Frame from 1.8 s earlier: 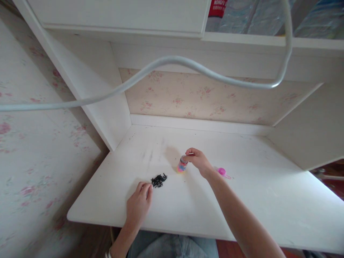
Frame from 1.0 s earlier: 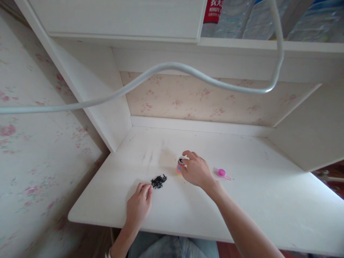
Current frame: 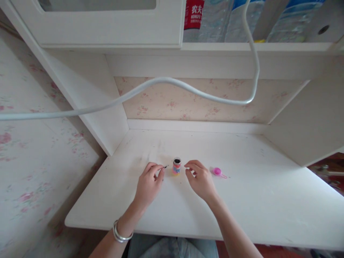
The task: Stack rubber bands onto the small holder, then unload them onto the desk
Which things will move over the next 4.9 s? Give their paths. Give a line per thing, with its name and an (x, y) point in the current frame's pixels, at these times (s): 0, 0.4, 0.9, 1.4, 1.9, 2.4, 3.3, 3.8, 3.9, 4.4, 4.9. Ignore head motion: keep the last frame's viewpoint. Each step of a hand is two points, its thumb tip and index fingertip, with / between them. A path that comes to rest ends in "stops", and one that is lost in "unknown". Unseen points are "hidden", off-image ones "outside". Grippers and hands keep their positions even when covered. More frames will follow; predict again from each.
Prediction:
black rubber band: (166, 167) (177, 160) hidden hidden hidden hidden hidden hidden hidden hidden hidden
black rubber band: hidden hidden hidden hidden (159, 180) (166, 183) (178, 159) hidden hidden hidden hidden
black rubber band: hidden hidden hidden hidden hidden hidden hidden hidden (148, 186) (172, 166) (179, 159)
left hand: (163, 170)/(164, 169) (175, 160)/(176, 159) (170, 163)/(174, 161) (155, 190)/(158, 187) (149, 190)/(150, 188) (149, 190)/(150, 190) (147, 189)/(149, 187) (147, 189)/(148, 186) (147, 189)/(148, 186) (170, 167)/(171, 167) (176, 159)/(177, 159)
right hand: (189, 170)/(183, 168) (196, 193)/(191, 194) (194, 194)/(189, 195) (175, 193)/(171, 190) (162, 182)/(161, 183) (170, 183)/(167, 183) (182, 160)/(181, 160) (183, 159)/(181, 160) (186, 161)/(183, 162) (190, 187)/(186, 187) (191, 187)/(186, 187)

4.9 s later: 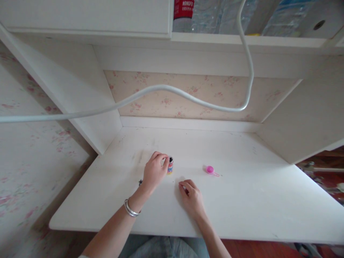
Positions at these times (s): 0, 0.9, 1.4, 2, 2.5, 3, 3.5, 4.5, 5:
black rubber band: (161, 177) (161, 177) (162, 176) (166, 157) hidden hidden hidden hidden hidden
left hand: (168, 158)/(169, 158) (144, 194)/(145, 193) (142, 193)/(144, 192) (141, 194)/(143, 193) (142, 194)/(144, 193) (142, 193)/(142, 192) (142, 193)/(143, 193) (143, 192)/(143, 190) (147, 193)/(148, 188)
right hand: (182, 185)/(178, 186) (162, 183)/(160, 180) (163, 178)/(160, 178) (166, 159)/(165, 162) (168, 166)/(166, 162) (169, 162)/(167, 158) (166, 166)/(165, 160) (176, 168)/(176, 163) (180, 190)/(175, 188)

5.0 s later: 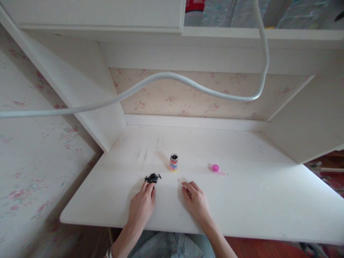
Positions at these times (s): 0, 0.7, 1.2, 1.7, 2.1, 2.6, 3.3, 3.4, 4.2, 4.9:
black rubber band: hidden (168, 162) (174, 154) hidden hidden hidden hidden hidden hidden hidden
left hand: (153, 190)/(155, 185) (167, 163)/(167, 163) (172, 154)/(174, 154) (167, 161)/(177, 157) (166, 161)/(176, 158) (166, 161)/(176, 156) (164, 161)/(173, 155) (164, 161)/(173, 156) (164, 162)/(173, 156) (159, 160)/(169, 153)

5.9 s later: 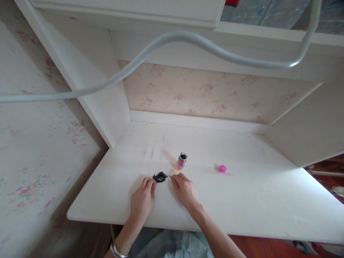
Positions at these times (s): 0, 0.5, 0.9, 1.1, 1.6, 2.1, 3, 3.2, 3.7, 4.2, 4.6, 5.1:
black rubber band: (170, 176) (188, 156) (184, 154) hidden hidden hidden hidden hidden hidden hidden hidden hidden
black rubber band: hidden hidden hidden (154, 180) (174, 167) (187, 154) hidden hidden hidden hidden hidden hidden
black rubber band: hidden (158, 186) (158, 186) (158, 186) (158, 186) (158, 186) (158, 186) (158, 186) (168, 187) (186, 156) hidden hidden
left hand: (154, 185)/(155, 184) (152, 185)/(152, 183) (153, 185)/(154, 181) (153, 184)/(154, 180) (172, 169)/(172, 168) (186, 155)/(186, 155) (154, 187)/(155, 184) (152, 185)/(152, 182) (155, 185)/(153, 182) (154, 186)/(154, 184) stops
right hand: (174, 178)/(171, 181) (194, 158)/(189, 159) (189, 155)/(185, 157) (193, 156)/(188, 157) (202, 188)/(196, 189) (201, 192)/(196, 192) (181, 194)/(177, 195) (163, 191)/(162, 192) (172, 187)/(170, 192) (190, 156)/(187, 159) (193, 155)/(189, 156) (193, 164)/(188, 162)

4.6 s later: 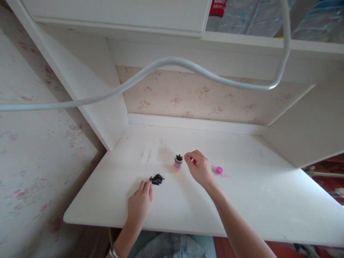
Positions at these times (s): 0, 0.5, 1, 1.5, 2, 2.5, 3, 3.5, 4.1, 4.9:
black rubber band: hidden hidden hidden hidden hidden hidden hidden (156, 185) (164, 187) (179, 154)
left hand: (150, 187)/(150, 186) (152, 186)/(152, 186) (151, 175)/(151, 176) (174, 157)/(173, 159) (179, 156)/(178, 157) (172, 159)/(171, 159) (153, 182)/(155, 179) (150, 186)/(150, 182) (149, 182)/(150, 181) (148, 183)/(149, 183)
right hand: (187, 157)/(184, 158) (187, 165)/(183, 164) (195, 192)/(191, 192) (195, 191)/(191, 191) (195, 190)/(190, 190) (195, 191)/(190, 191) (190, 193)/(185, 193) (160, 187)/(159, 188) (168, 187)/(165, 190) (182, 156)/(179, 157)

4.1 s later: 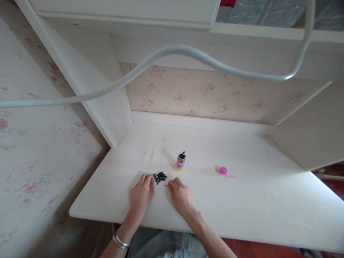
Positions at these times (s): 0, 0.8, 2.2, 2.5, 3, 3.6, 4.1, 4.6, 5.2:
black rubber band: (167, 186) (183, 153) hidden hidden hidden hidden hidden hidden hidden
black rubber band: hidden hidden hidden hidden hidden (154, 178) (165, 164) (179, 156) (182, 157)
left hand: (152, 180)/(153, 179) (151, 181)/(152, 181) (152, 181)/(152, 181) (152, 181)/(152, 181) (152, 181)/(153, 181) (152, 181)/(153, 181) (161, 169)/(163, 168) (177, 159)/(178, 160) (169, 163)/(181, 158)
right hand: (171, 185)/(169, 188) (186, 155)/(183, 156) (183, 155)/(181, 157) (184, 156)/(180, 159) (184, 158)/(180, 161) (182, 158)/(178, 159) (180, 155)/(177, 156) (184, 157)/(178, 157) (187, 159)/(181, 161)

